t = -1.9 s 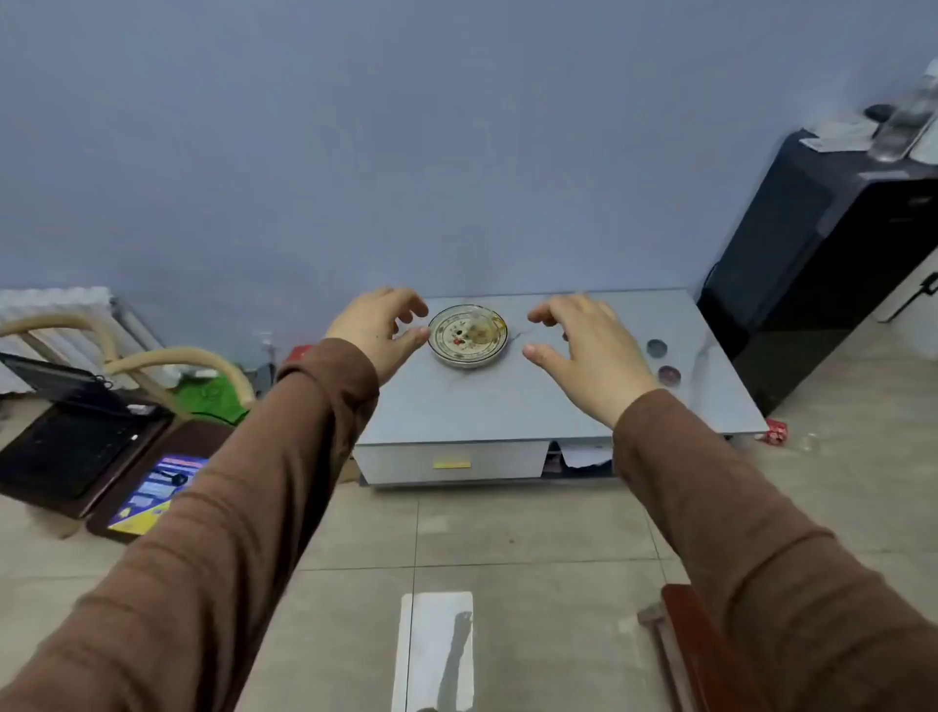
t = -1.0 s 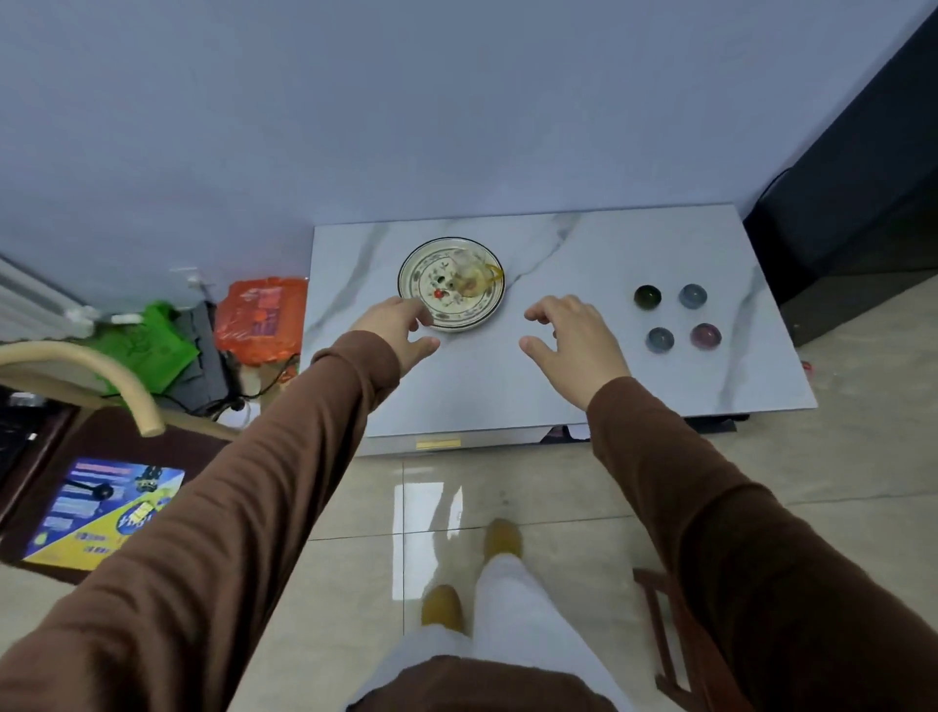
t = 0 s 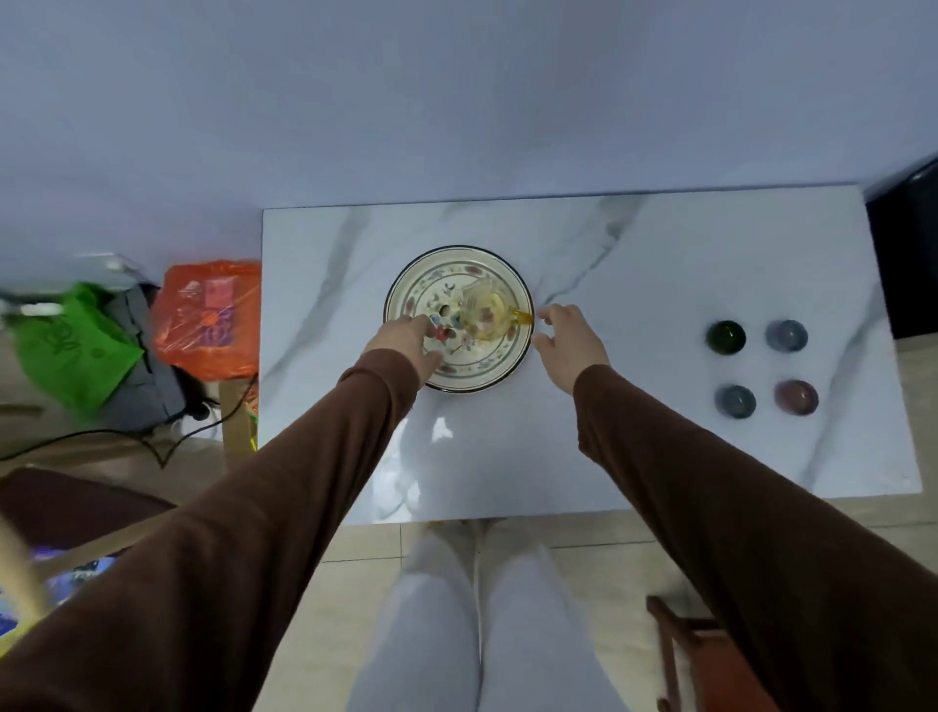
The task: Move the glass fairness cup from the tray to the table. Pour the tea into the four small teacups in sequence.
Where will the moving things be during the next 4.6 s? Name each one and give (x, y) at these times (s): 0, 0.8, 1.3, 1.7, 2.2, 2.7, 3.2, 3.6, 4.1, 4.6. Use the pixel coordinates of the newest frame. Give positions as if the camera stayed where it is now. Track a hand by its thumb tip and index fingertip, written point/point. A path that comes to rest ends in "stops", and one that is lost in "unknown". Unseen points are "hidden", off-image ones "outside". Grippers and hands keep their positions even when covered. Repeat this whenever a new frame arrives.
glass fairness cup with yellow handle: (487, 311) (497, 316) (599, 387) (733, 458) (844, 411) (924, 354) outside (874, 331) (824, 314) (815, 327)
left hand: (437, 353)/(432, 337) (463, 344)/(453, 332) (548, 418)/(535, 392) (677, 488)/(657, 454) (793, 450)/(768, 415) (862, 398)/(830, 364) (881, 406)/(848, 375) (800, 368)/(774, 334) (739, 359)/(720, 316) (736, 360)/(715, 321)
right hand: (537, 333)/(540, 317) (534, 321)/(530, 336) (649, 414)/(636, 429) (799, 495)/(776, 507) (924, 444)/(894, 457) outside outside outside/(936, 340) (870, 309)/(865, 315) (849, 324)/(846, 324)

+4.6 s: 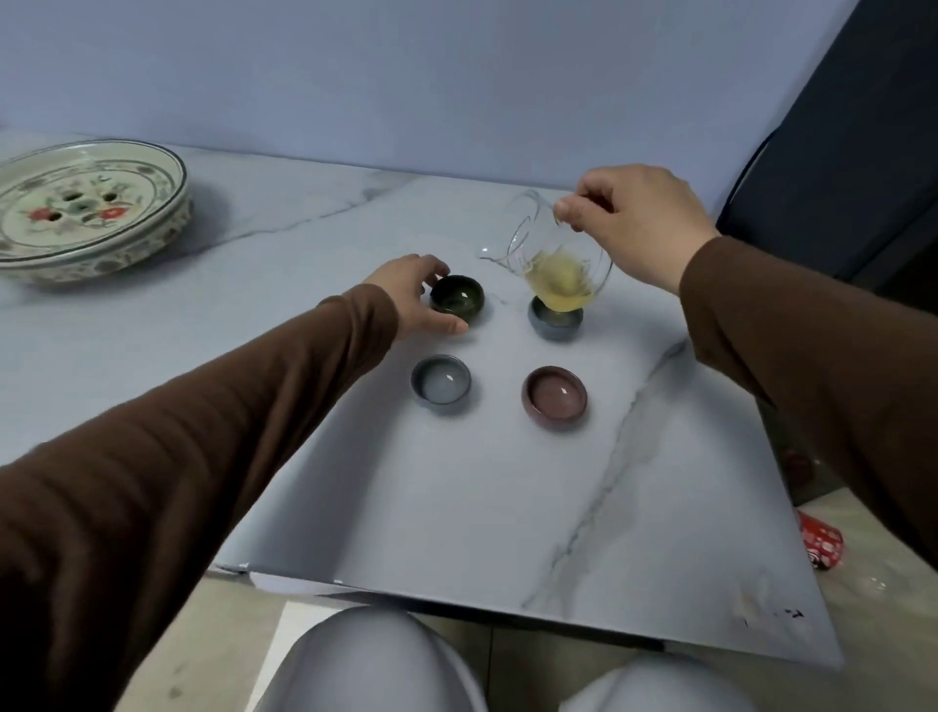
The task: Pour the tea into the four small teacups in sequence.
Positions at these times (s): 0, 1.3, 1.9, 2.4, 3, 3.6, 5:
glass fairness cup with yellow handle: (553, 254) (520, 240) (516, 236) (519, 240) (530, 257) (516, 327) (493, 325)
left hand: (464, 328)/(445, 274) (459, 319)/(445, 279) (460, 318)/(446, 279) (460, 318)/(446, 279) (445, 321)/(424, 269) (447, 412)/(428, 357) (449, 413)/(429, 364)
right hand: (558, 199)/(575, 223) (488, 187)/(529, 198) (479, 182)/(524, 193) (481, 184)/(525, 195) (562, 193)/(566, 235) (505, 270)/(534, 292) (445, 270)/(493, 268)

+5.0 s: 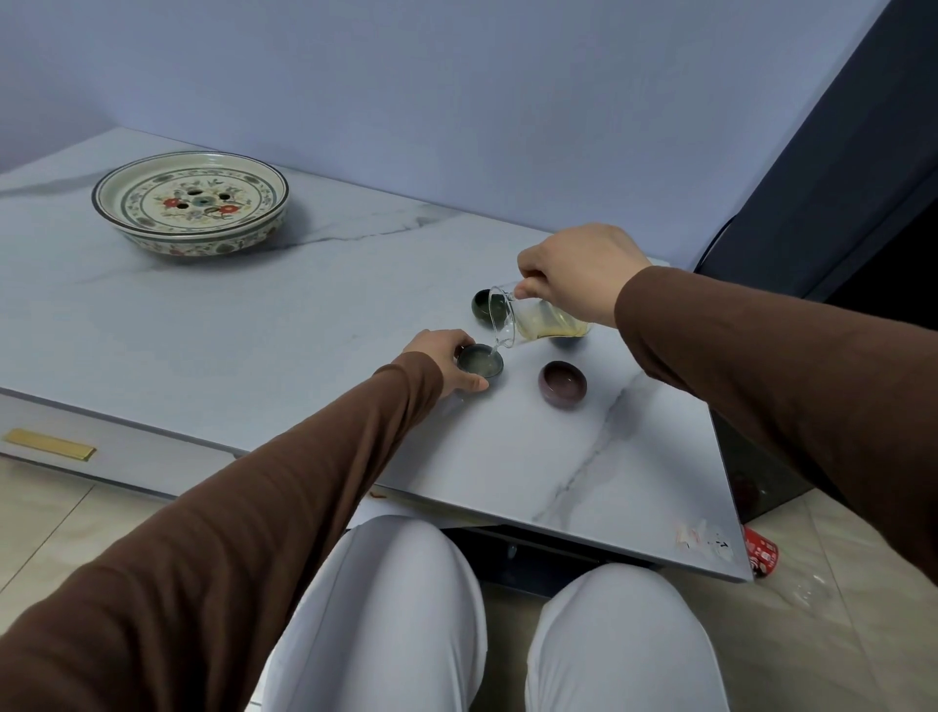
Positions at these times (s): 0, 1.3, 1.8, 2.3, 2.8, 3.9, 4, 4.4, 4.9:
glass fairness cup with yellow handle: (538, 316) (653, 298) (644, 300) (631, 295) (630, 284) (625, 274) (624, 276) (640, 296) (648, 331)
left hand: (487, 384)/(472, 350) (573, 331)/(562, 292) (575, 342)/(564, 305) (573, 340)/(565, 308) (573, 340)/(564, 309) (573, 340)/(563, 309) (573, 340)/(563, 309) (574, 341)/(561, 302) (563, 357)/(552, 321)
right hand: (511, 276)/(543, 279) (672, 259)/(674, 283) (640, 265)/(658, 282) (617, 263)/(640, 271) (614, 248)/(641, 254) (604, 240)/(628, 243) (604, 242)/(628, 244) (635, 258)/(658, 273) (653, 289)/(672, 315)

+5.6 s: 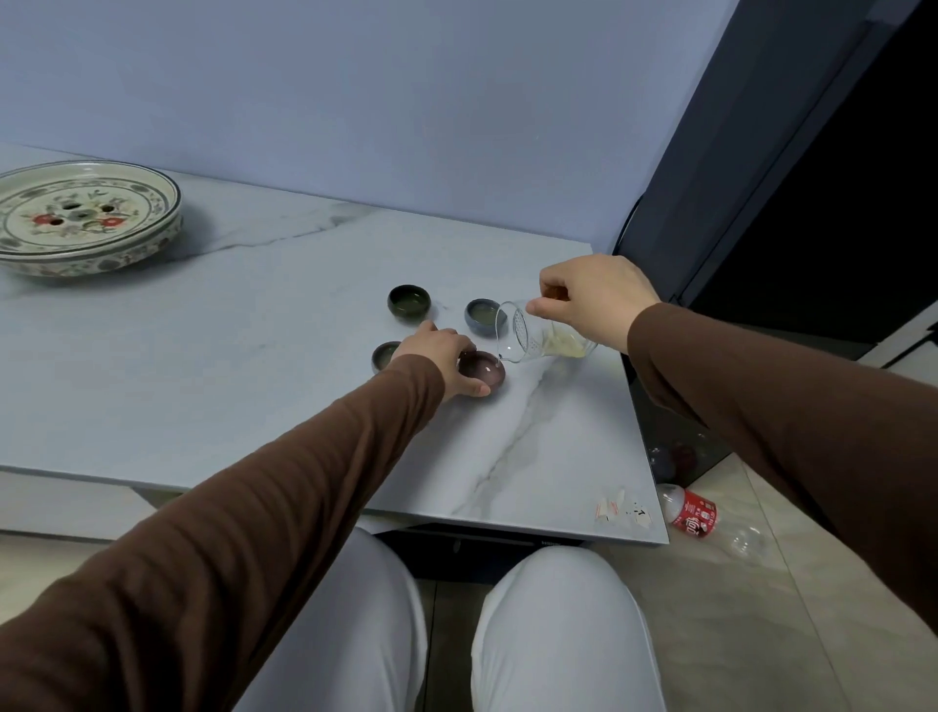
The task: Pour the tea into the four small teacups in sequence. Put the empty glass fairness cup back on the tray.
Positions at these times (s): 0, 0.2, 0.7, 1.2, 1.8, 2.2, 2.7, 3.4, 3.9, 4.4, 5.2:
glass fairness cup with yellow handle: (542, 332) (534, 330) (515, 327) (503, 324) (501, 323) (505, 325) (550, 342) (532, 292) (489, 254) (438, 161) outside
left hand: (490, 387)/(472, 356) (489, 387)/(471, 357) (489, 387)/(470, 358) (488, 386)/(467, 356) (488, 387)/(468, 356) (488, 387)/(467, 358) (489, 388)/(468, 357) (455, 332)/(445, 303) (438, 277)/(432, 265) (368, 215)/(361, 213) (41, 64)/(60, 86)
right hand: (530, 298)/(563, 307) (517, 297)/(550, 302) (498, 298)/(527, 297) (487, 296)/(514, 291) (484, 296)/(509, 292) (491, 298)/(518, 293) (543, 309)/(574, 326) (569, 255)/(570, 294) (524, 230)/(522, 256) (484, 149)/(490, 170) outside

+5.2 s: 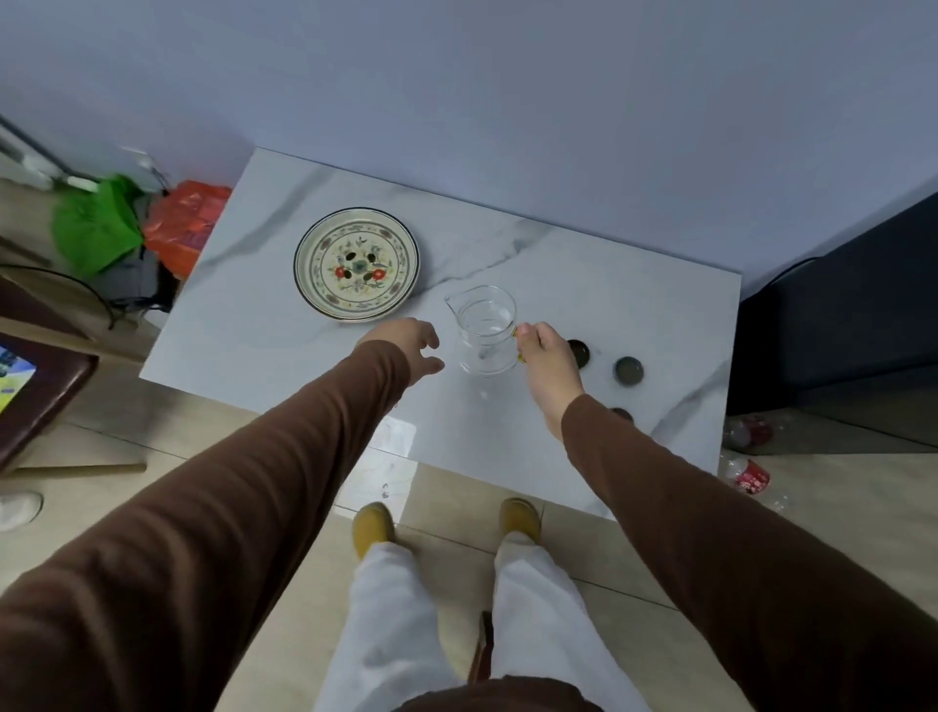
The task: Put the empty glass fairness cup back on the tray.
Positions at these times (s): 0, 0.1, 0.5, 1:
glass fairness cup with yellow handle: (485, 329) (458, 322) (383, 298) (352, 245)
left hand: (441, 361)/(433, 342) (415, 356)/(409, 339) (339, 319)/(340, 303) (316, 275)/(323, 265)
right hand: (523, 326)/(521, 351) (497, 321)/(494, 346) (417, 302)/(409, 323) (378, 256)/(370, 267)

